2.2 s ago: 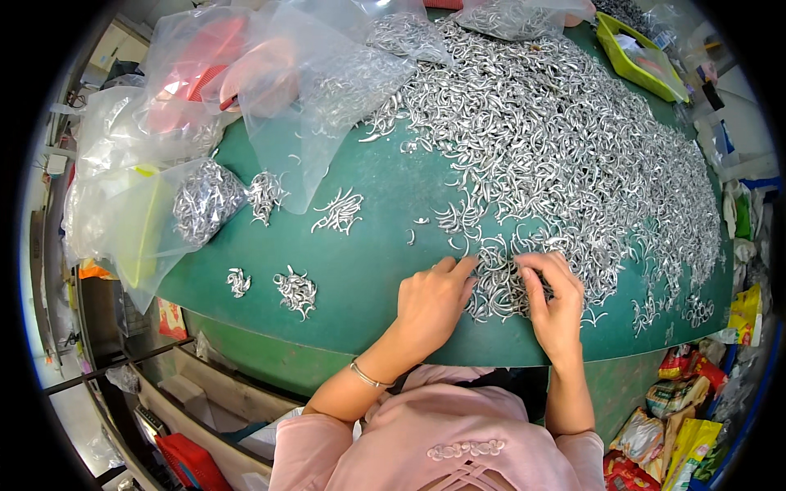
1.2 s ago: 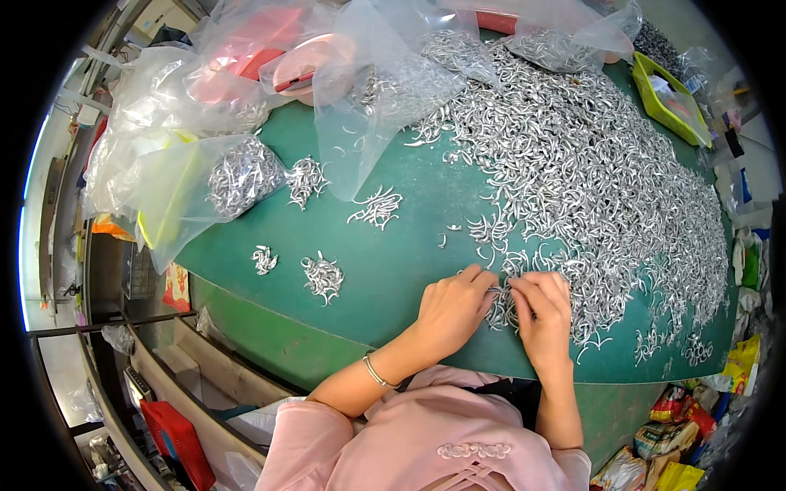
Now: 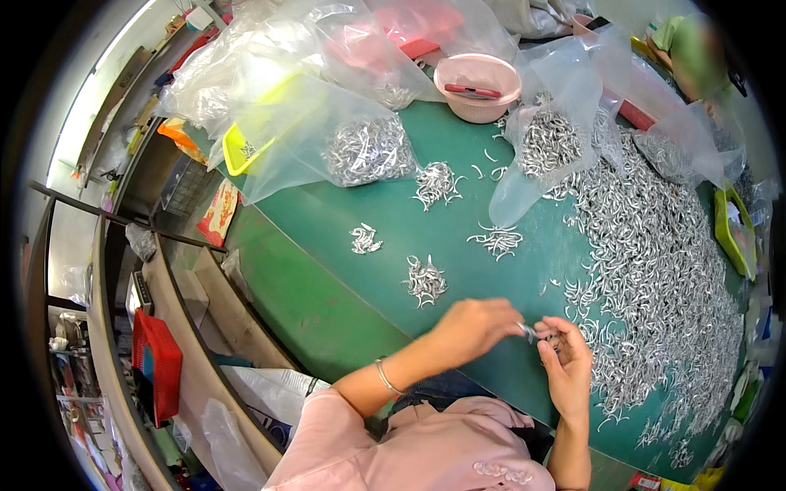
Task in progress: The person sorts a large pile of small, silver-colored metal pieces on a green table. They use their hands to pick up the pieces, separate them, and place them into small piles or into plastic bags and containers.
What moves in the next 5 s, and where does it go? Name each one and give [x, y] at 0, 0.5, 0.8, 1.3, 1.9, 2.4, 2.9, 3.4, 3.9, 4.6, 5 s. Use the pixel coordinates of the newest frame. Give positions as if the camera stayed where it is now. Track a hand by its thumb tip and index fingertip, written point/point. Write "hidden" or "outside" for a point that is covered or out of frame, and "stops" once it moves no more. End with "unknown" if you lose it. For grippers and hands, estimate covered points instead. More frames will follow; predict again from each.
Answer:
silver star-shaped metal pieces: [528, 331] [442, 240] [475, 256] [488, 313] [491, 162] hidden hidden hidden hidden hidden hidden
clear plastic bag of metal pieces: [547, 137] [547, 137] [547, 137] [547, 137] [547, 137] [547, 137] [571, 153] [567, 147] [571, 150] [553, 151] [553, 151]
left hand: [510, 325]/[511, 318] [446, 218]/[455, 201] [454, 218]/[498, 220] [499, 292]/[520, 289] [490, 141]/[509, 130] [544, 50]/[554, 49] [573, 144]/[574, 142] [561, 61]/[562, 59] [578, 57]/[581, 59] [542, 334]/[569, 321] [550, 307]/[576, 289]
right hand: [539, 344]/[542, 325] [527, 365]/[529, 350] [529, 368]/[529, 356] [525, 368]/[524, 359] [538, 381]/[536, 375] [556, 386]/[552, 380] [557, 386]/[554, 379] [557, 385]/[554, 379] [550, 387]/[549, 381] [535, 384]/[551, 361] [596, 377]/[601, 368]

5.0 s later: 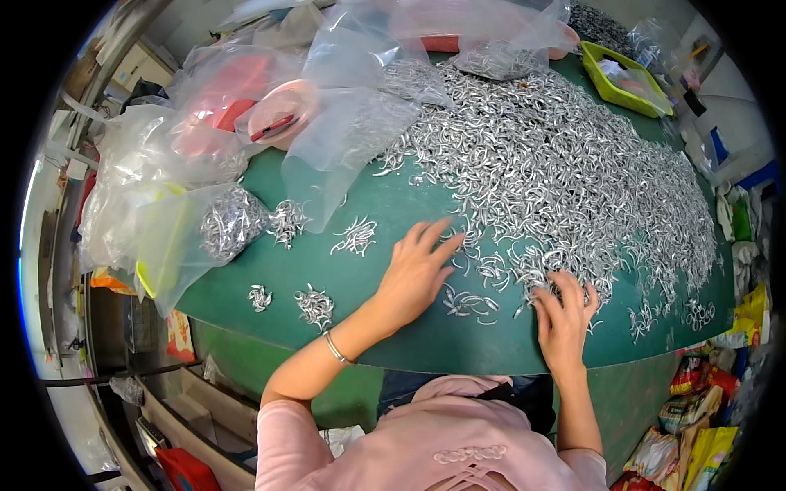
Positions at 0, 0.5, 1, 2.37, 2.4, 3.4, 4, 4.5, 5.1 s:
small handful of curved silver pieces: hidden hidden hidden [412, 331] [411, 332] [388, 319] hidden hidden [390, 312]
loose cluster of curved silver pieces: [469, 303] [462, 308] [465, 303] [443, 312] [441, 312] [429, 317] [438, 316] [484, 308] [487, 298]
left hand: [445, 267]/[458, 237] [432, 297]/[449, 288] [427, 314]/[438, 296] [407, 310]/[427, 306] [406, 311]/[426, 307] [383, 316]/[391, 299] [381, 316]/[389, 302] [379, 316]/[385, 297] [385, 308]/[393, 282]
right hand: [539, 304]/[538, 293] [501, 252]/[508, 242] [516, 273]/[517, 265] [446, 278]/[446, 272] [447, 279]/[449, 273] [436, 335]/[428, 307] [447, 330]/[437, 295] [489, 335]/[484, 322] [487, 316]/[489, 294]

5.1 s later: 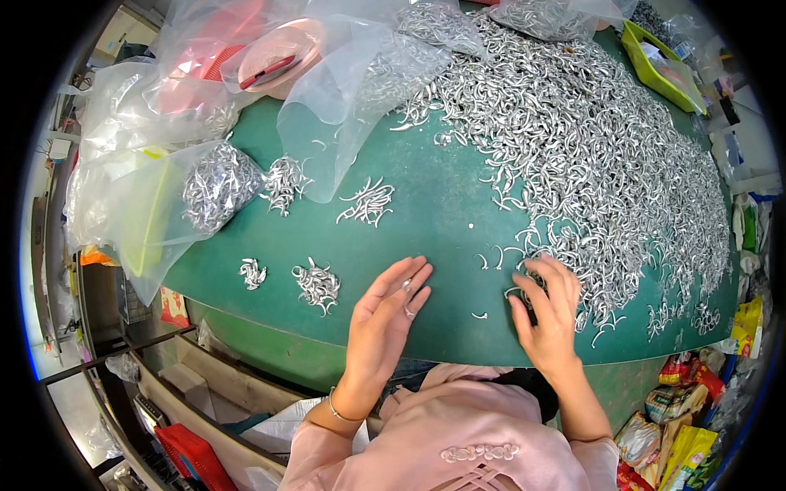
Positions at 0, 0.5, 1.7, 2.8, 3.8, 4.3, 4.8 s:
small handful of curved silver pieces: [408, 295] hidden [463, 303] [431, 314] [432, 302] [449, 318] [464, 333]
loose cluster of curved silver pieces: [516, 282] hidden [495, 285] [505, 285] [491, 281] [490, 284] [483, 288]
right hand: [512, 301]/[518, 278] [470, 330]/[468, 289] [512, 302]/[517, 283] [465, 336]/[466, 326] [495, 290]/[500, 282] [487, 316]/[491, 305] [486, 303]/[488, 293]

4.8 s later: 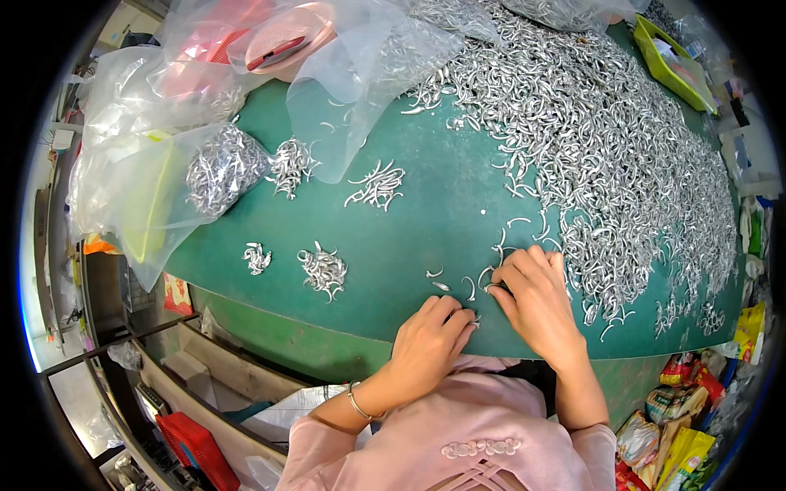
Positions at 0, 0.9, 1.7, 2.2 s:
right hand: [495, 292]/[498, 282] [493, 286]/[496, 280] [507, 308]/[509, 292] [498, 313]/[476, 289]

